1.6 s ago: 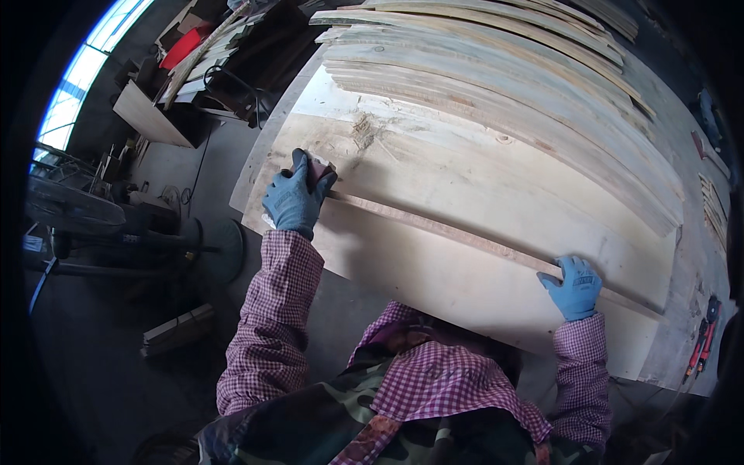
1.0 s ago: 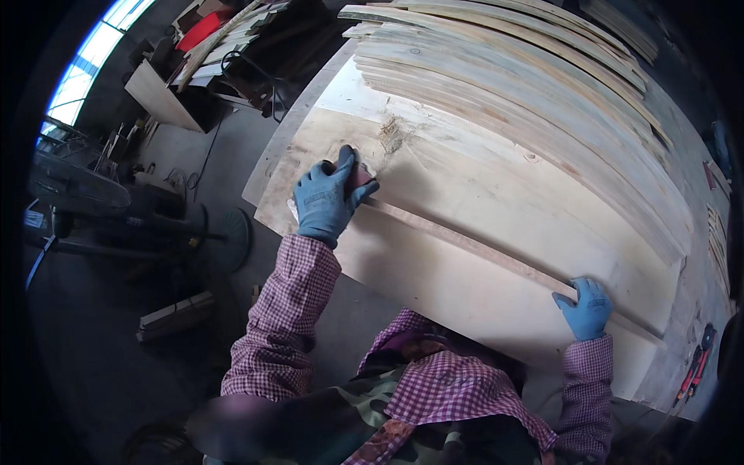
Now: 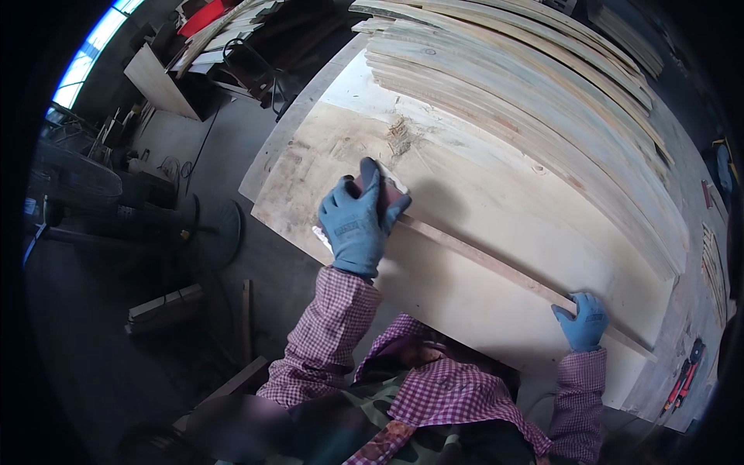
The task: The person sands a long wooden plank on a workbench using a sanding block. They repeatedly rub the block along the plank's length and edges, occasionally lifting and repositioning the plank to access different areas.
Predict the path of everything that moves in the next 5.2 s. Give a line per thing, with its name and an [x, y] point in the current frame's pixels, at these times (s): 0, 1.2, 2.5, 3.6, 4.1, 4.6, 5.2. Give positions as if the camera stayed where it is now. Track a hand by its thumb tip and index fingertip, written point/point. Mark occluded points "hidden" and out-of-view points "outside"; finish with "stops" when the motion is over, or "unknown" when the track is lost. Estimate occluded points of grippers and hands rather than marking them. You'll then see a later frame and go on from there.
red sanding block: [370, 207] [398, 210] [359, 200] [534, 289] [413, 203] [382, 187] [381, 200]
long narrow wooden plank: [502, 269] [505, 271] [480, 273] [492, 265] [502, 270] [494, 263] [494, 263]
left hand: [403, 203]/[372, 168] [438, 214]/[415, 171] [388, 206]/[368, 188] [547, 328]/[568, 283] [442, 216]/[435, 169] [415, 195]/[399, 156] [407, 217]/[387, 174]
right hand: [556, 308]/[571, 301] [556, 307]/[571, 301] [554, 325]/[562, 300] [553, 308]/[567, 299] stops

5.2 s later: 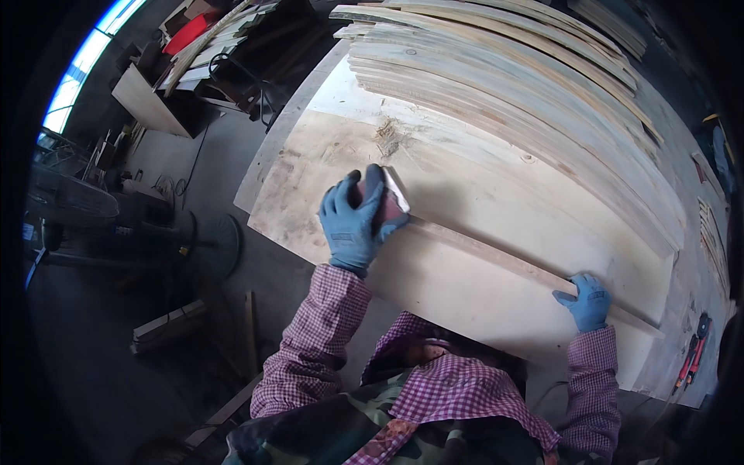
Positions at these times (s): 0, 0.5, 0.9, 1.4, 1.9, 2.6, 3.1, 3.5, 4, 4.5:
red sanding block: [374, 200] [542, 285] [377, 189] [480, 242] [529, 279] [513, 273] [577, 277] [587, 283] [648, 320] [517, 263]
long narrow wooden plank: [493, 255] [493, 260] [494, 262] [510, 266] [501, 262] [543, 277] [520, 269] [514, 268] [550, 281] [558, 282]
left hand: [401, 214]/[378, 174] [560, 305]/[573, 260] [416, 199]/[399, 158] [499, 264]/[509, 217] [554, 312]/[573, 264] [456, 241]/[470, 194] [431, 242]/[431, 223] [439, 245]/[444, 214] [433, 240]/[438, 187] [418, 232]/[426, 181]
right hand: [555, 295]/[571, 284] [558, 290]/[570, 283] [547, 291]/[563, 281] [546, 291]/[563, 280] [554, 295]/[568, 274] [502, 301]/[520, 250] [559, 292]/[594, 268] [566, 296]/[601, 272] [628, 316]/[652, 308] [505, 282]/[538, 245]

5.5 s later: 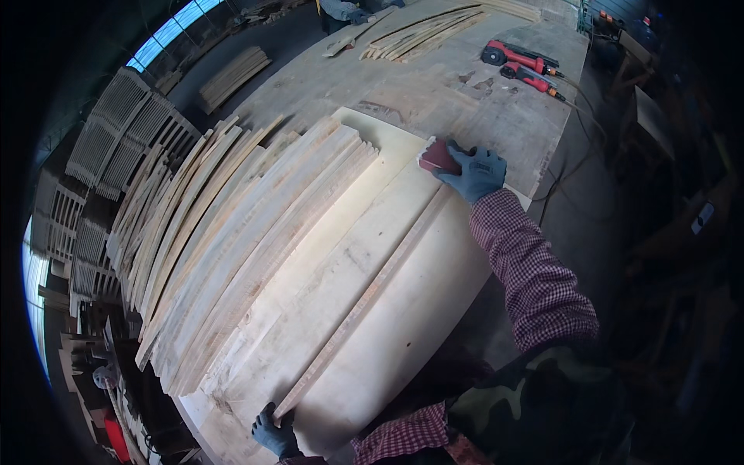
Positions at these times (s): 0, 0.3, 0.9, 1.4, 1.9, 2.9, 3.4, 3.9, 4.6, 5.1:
red sanding block: [443, 159] [382, 234] [419, 193] [442, 157] [462, 165] [444, 168] [367, 321] [420, 223] [435, 177] [345, 323]
long narrow wooden plank: [381, 280] [373, 289] [380, 291] [385, 288] [380, 307] [394, 295] [388, 311] [376, 331] [357, 334] [341, 353]
left hand: [291, 413]/[269, 408] [311, 396]/[289, 387] [308, 402]/[292, 395] [309, 399]/[294, 395] [314, 404]/[298, 399] [320, 403]/[303, 396] [316, 416]/[306, 402] [319, 419]/[306, 403] [315, 401]/[304, 394] [317, 402]/[266, 378]
right hand: [431, 183]/[444, 153] [379, 256]/[386, 216] [409, 217]/[424, 182] [437, 166]/[455, 151] [453, 154]/[468, 158] [437, 192]/[452, 160] [376, 340]/[359, 299] [416, 248]/[423, 207] [426, 202]/[438, 166] [361, 335]/[344, 301]

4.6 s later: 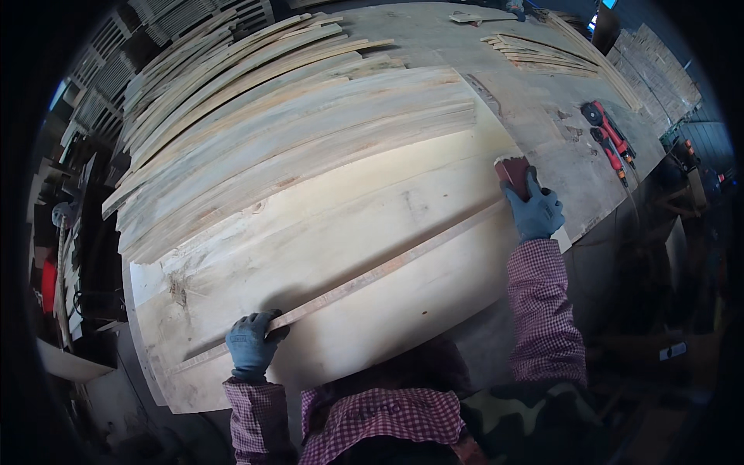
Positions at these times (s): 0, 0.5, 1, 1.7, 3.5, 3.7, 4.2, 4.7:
red sanding block: [516, 178] [373, 261] [298, 300] [453, 187] [526, 202] [526, 200] [523, 197] [523, 221]
long narrow wooden plank: [367, 278] [340, 291] [379, 268] [391, 249] [325, 132] [327, 141] [338, 135] [338, 135]
left hand: [286, 328]/[276, 315] [285, 330]/[246, 281] [280, 329]/[242, 281] [271, 324]/[255, 306] [225, 183]/[215, 155] [224, 183]/[213, 158] [298, 295]/[271, 256] [296, 352]/[274, 327]
right hand: [496, 193]/[522, 171] [379, 281]/[389, 238] [307, 322]/[301, 275] [438, 207]/[464, 177] [511, 210]/[539, 198] [511, 208]/[540, 199] [510, 205]/[538, 193] [510, 236]/[533, 211]

